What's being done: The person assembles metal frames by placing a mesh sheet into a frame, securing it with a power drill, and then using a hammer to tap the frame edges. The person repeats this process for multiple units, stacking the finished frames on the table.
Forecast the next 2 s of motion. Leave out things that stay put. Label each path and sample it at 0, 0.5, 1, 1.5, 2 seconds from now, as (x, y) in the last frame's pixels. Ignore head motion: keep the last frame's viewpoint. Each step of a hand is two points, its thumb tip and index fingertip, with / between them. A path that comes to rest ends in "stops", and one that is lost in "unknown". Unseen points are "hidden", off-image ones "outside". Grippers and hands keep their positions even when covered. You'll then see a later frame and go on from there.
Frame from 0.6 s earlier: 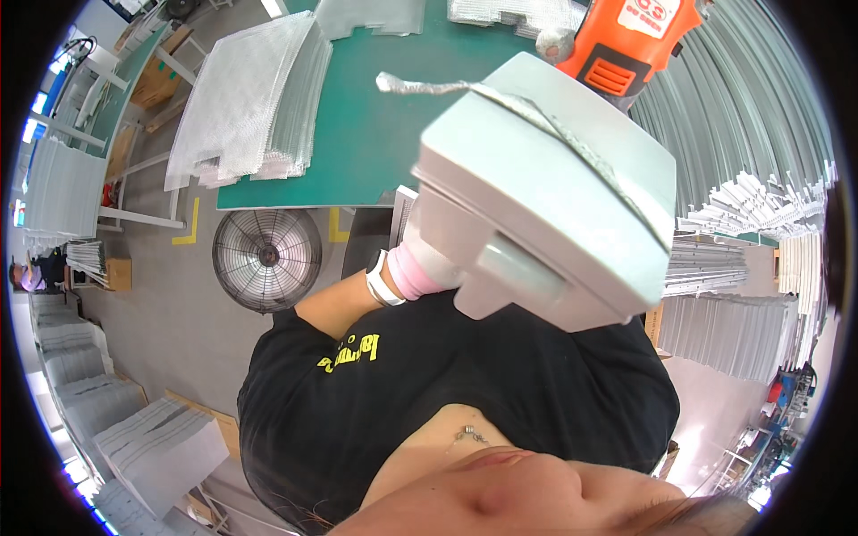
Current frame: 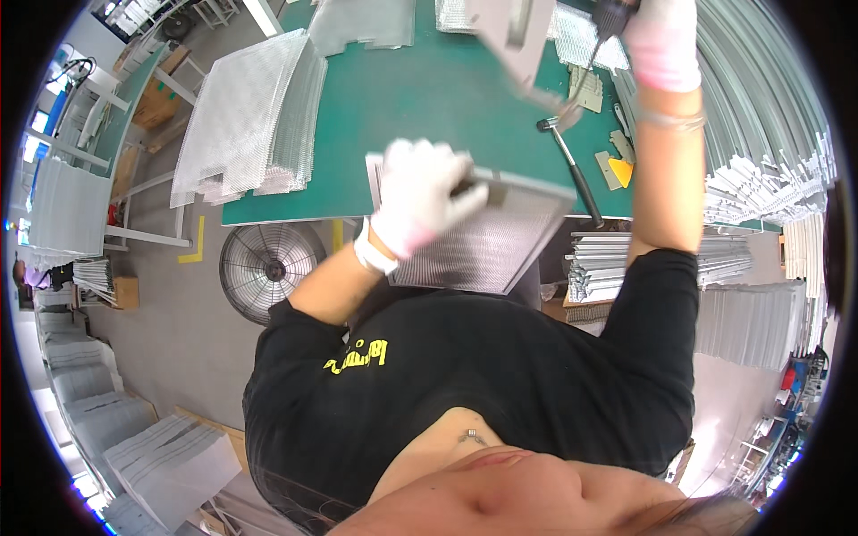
metal-framed mesh filter: (469, 228) (453, 157) (446, 147) (446, 147) (443, 157)
black-handled hammer: (570, 163) (570, 163) (570, 163) (570, 163) (590, 172)
left hand: (477, 180)/(463, 164) (396, 98)/(386, 82) (134, 468)/(126, 452) (235, 439)/(230, 424) (427, 248)/(458, 232)

